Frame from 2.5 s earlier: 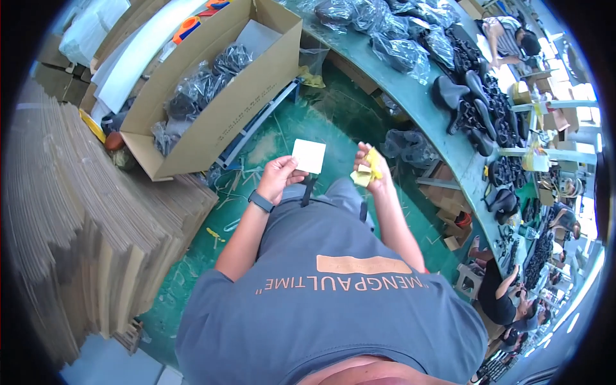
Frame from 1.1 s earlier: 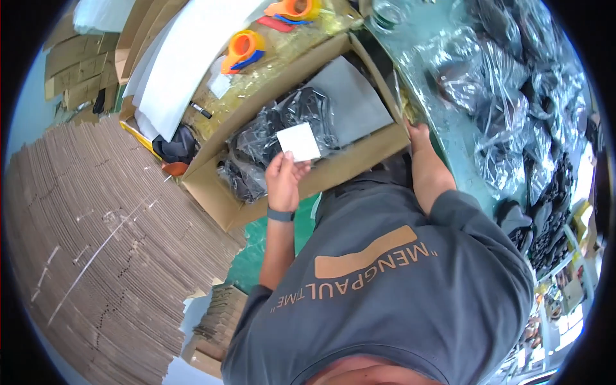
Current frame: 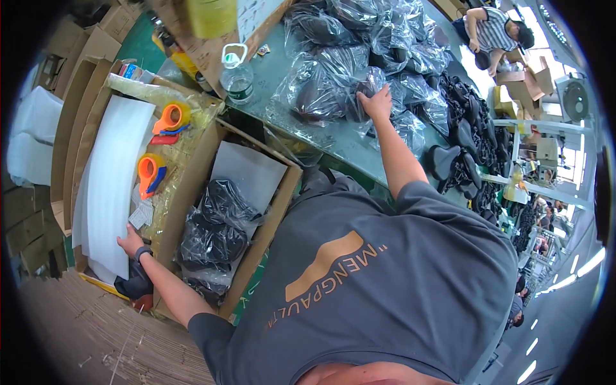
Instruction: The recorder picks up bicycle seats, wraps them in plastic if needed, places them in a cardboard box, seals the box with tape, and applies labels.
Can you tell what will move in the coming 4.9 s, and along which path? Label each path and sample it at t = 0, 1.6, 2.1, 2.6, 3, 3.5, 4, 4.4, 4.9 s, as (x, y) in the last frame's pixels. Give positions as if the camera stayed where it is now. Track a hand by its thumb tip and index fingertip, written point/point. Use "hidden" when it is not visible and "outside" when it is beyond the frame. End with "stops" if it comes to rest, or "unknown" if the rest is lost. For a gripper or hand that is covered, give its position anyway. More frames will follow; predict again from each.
long cardboard box: (229, 219) (231, 226) (237, 223) (222, 230) (227, 228) (225, 228) (221, 222) (222, 226) (239, 245)
orange and blue tape dispenser: (173, 119) (173, 119) (173, 119) (173, 119) (173, 119) (173, 119) (173, 119) (160, 126) (195, 226)
plastic-wrapped black bicycle seat: (369, 96) (245, 192) (190, 239) (190, 239) hidden hidden hidden hidden hidden
left hand: (127, 224)/(117, 238) (185, 318)/(183, 327) (198, 268)/(187, 284) (214, 280)/(183, 278) (242, 233)/(218, 245) (243, 244)/(217, 248) (214, 250)/(178, 229) (219, 246)/(185, 226) (247, 265)/(218, 250)
right hand: (357, 94)/(385, 86) (252, 145)/(242, 141) (238, 183)/(239, 147) (251, 193)/(223, 163) (228, 195)/(200, 182) (233, 227)/(209, 215) (221, 214)/(211, 206) (178, 121)/(167, 113) (186, 224)/(192, 214)

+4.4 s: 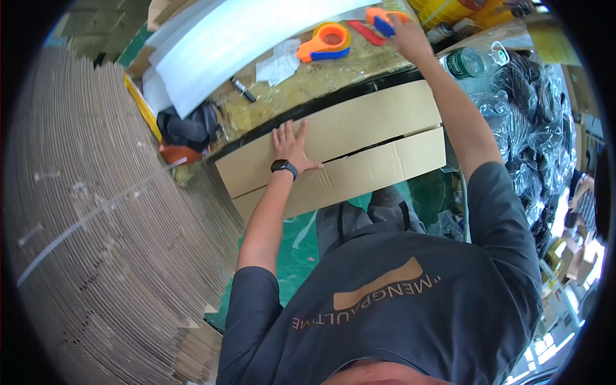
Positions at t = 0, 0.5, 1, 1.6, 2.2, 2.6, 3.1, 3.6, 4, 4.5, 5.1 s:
long cardboard box: (332, 149) (331, 181) (325, 165) (326, 165) (334, 153) (334, 153) (334, 153) (334, 153) (337, 154) (335, 183) (324, 168)
orange and blue tape dispenser: (387, 21) (327, 126) (333, 140) (342, 145) (335, 145) (329, 155) (334, 143) (325, 145) (336, 135) (329, 128) (325, 165)
left hand: (322, 165)/(306, 118) (335, 204)/(328, 168) (323, 169)/(304, 129) (321, 160)/(303, 124) (323, 122)/(327, 118) (284, 105)/(295, 108) (320, 123)/(323, 120) (290, 114)/(305, 118) (311, 169)/(297, 126) (330, 211)/(327, 183) (317, 173)/(302, 136)
right hand: (399, 34)/(396, 19) (313, 117)/(325, 114) (340, 118)/(337, 123) (360, 136)/(338, 137) (352, 136)/(331, 139) (343, 136)/(325, 140) (348, 136)/(331, 138) (341, 135)/(324, 140) (354, 135)/(334, 135) (312, 113)/(324, 115) (313, 141)/(325, 141)

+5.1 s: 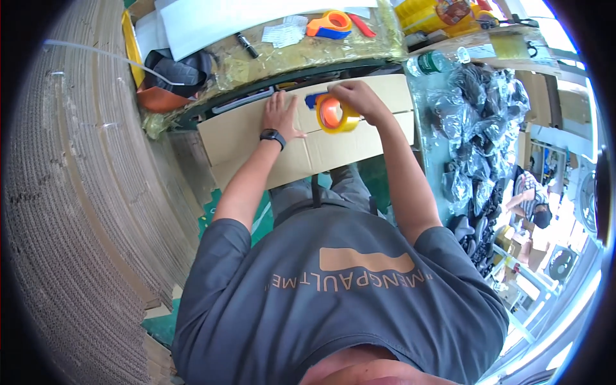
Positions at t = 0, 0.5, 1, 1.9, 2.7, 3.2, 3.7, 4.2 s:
long cardboard box: (308, 133) (312, 154) (305, 130) (268, 147) (268, 140) (302, 139) (317, 133) (333, 124)
orange and blue tape dispenser: (333, 111) (320, 105) (336, 185) (289, 190) (202, 175) (371, 135) (402, 130) (387, 129)
left hand: (304, 136)/(296, 97) (319, 177)/(319, 147) (301, 130)/(297, 96) (260, 196)/(268, 173) (190, 154)/(190, 157) (329, 97)/(319, 85) (377, 109)/(367, 94) (373, 110)/(363, 93)
right hand: (328, 86)/(331, 92) (306, 95)/(314, 100) (333, 175)/(338, 169) (306, 213)/(287, 188) (225, 162)/(225, 153) (379, 147)/(371, 135) (409, 144)/(402, 134) (386, 141)/(383, 135)

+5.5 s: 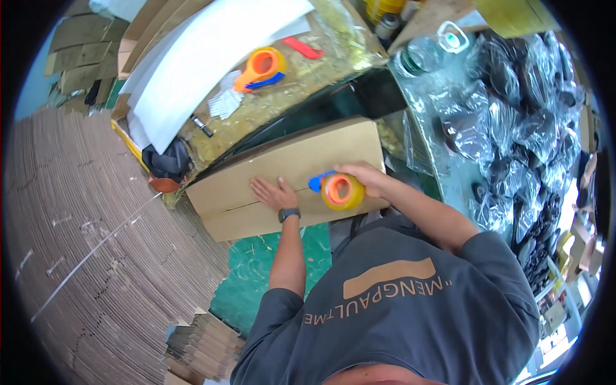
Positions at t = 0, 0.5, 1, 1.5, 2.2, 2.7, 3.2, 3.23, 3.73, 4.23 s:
orange and blue tape dispenser: (338, 189) (327, 37) (333, 38) stops
white printed label: hidden (233, 102) (233, 94) (226, 113) (332, 186) (361, 165) (370, 179) (371, 182) (358, 189) (337, 165)
yellow label backing paper: hidden hidden hidden hidden hidden (388, 172) (401, 188) (402, 191) (392, 185) (403, 148)
left hand: (281, 178)/(257, 175) (236, 191)/(215, 194) (210, 198)/(197, 205) (265, 216)/(250, 206) (355, 195)/(355, 190) (377, 179)/(367, 165) (394, 201)/(393, 196) (395, 204)/(393, 198) (372, 202)/(370, 202) (351, 184)/(349, 174)
right hand: (338, 163)/(335, 164) (334, 79)/(330, 56) (230, 109)/(233, 98) (225, 126)/(229, 126) (375, 198)/(369, 198) (394, 195)/(395, 196) (397, 216)/(400, 214) (398, 220)/(401, 218) (405, 185)/(404, 185) (397, 162)/(406, 152)

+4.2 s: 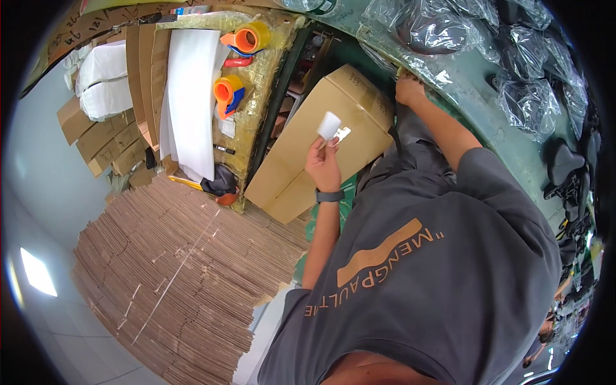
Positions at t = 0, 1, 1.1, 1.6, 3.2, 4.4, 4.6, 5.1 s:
long cardboard box: (320, 146) (320, 146) (320, 146) (329, 149) (344, 250) (348, 307) (351, 326) (351, 331)
white printed label: (329, 126) (345, 89) (345, 89) (377, 103) hidden hidden hidden hidden
left hand: (331, 142)/(326, 134) (346, 152)/(329, 136) (343, 153)/(324, 140) (257, 201)/(262, 203) (357, 274)/(366, 265) (388, 323)/(394, 317) (385, 328)/(391, 322) (382, 334)/(387, 329)
right hand: (401, 91)/(407, 75) (344, 77)/(348, 74) (341, 73)/(346, 68) (369, 71)/(372, 82) (310, 272)/(314, 266) unknown

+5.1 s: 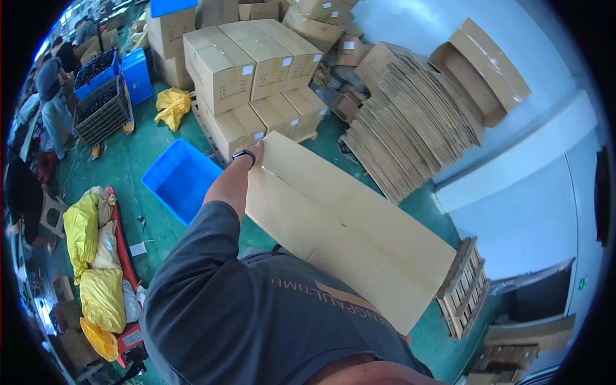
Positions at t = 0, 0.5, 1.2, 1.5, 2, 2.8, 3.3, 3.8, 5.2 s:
long cardboard box: (346, 227) (318, 119) (279, 77) (284, 74) (274, 81) (270, 102) (270, 102) (270, 102) hidden
left hand: (256, 140)/(244, 148) (226, 102)/(218, 116) (219, 76)/(216, 91) (227, 78)/(226, 90) (226, 73)/(224, 84) (337, 270)/(338, 268) (341, 303)/(341, 305) (363, 286)/(364, 286) outside
right hand: (408, 326)/(406, 321) (405, 162)/(399, 163) (337, 73)/(332, 82) (327, 62)/(332, 73) (327, 64)/(334, 72) (297, 136)/(303, 133) (300, 184)/(300, 180) (307, 175)/(312, 174) unknown

